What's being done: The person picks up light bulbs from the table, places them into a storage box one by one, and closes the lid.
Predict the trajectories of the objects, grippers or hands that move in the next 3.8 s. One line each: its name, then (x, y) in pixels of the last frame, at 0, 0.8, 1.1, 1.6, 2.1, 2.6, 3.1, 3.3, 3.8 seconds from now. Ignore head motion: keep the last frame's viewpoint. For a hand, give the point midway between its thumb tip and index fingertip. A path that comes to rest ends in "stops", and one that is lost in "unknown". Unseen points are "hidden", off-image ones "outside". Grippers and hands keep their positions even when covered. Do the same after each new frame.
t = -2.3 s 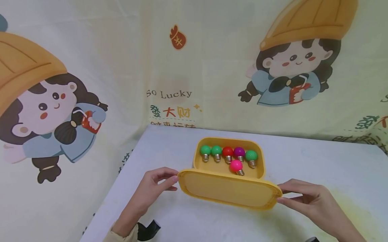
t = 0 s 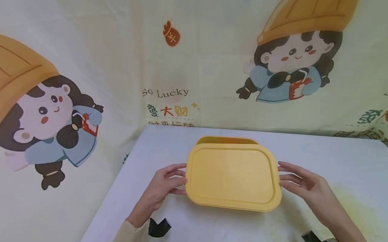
yellow plastic box lid: (233, 176) (232, 167) (229, 163) (228, 157) stops
left hand: (187, 174) (190, 165) (189, 160) (191, 155) (193, 154) stops
right hand: (284, 175) (276, 166) (271, 160) (266, 155) stops

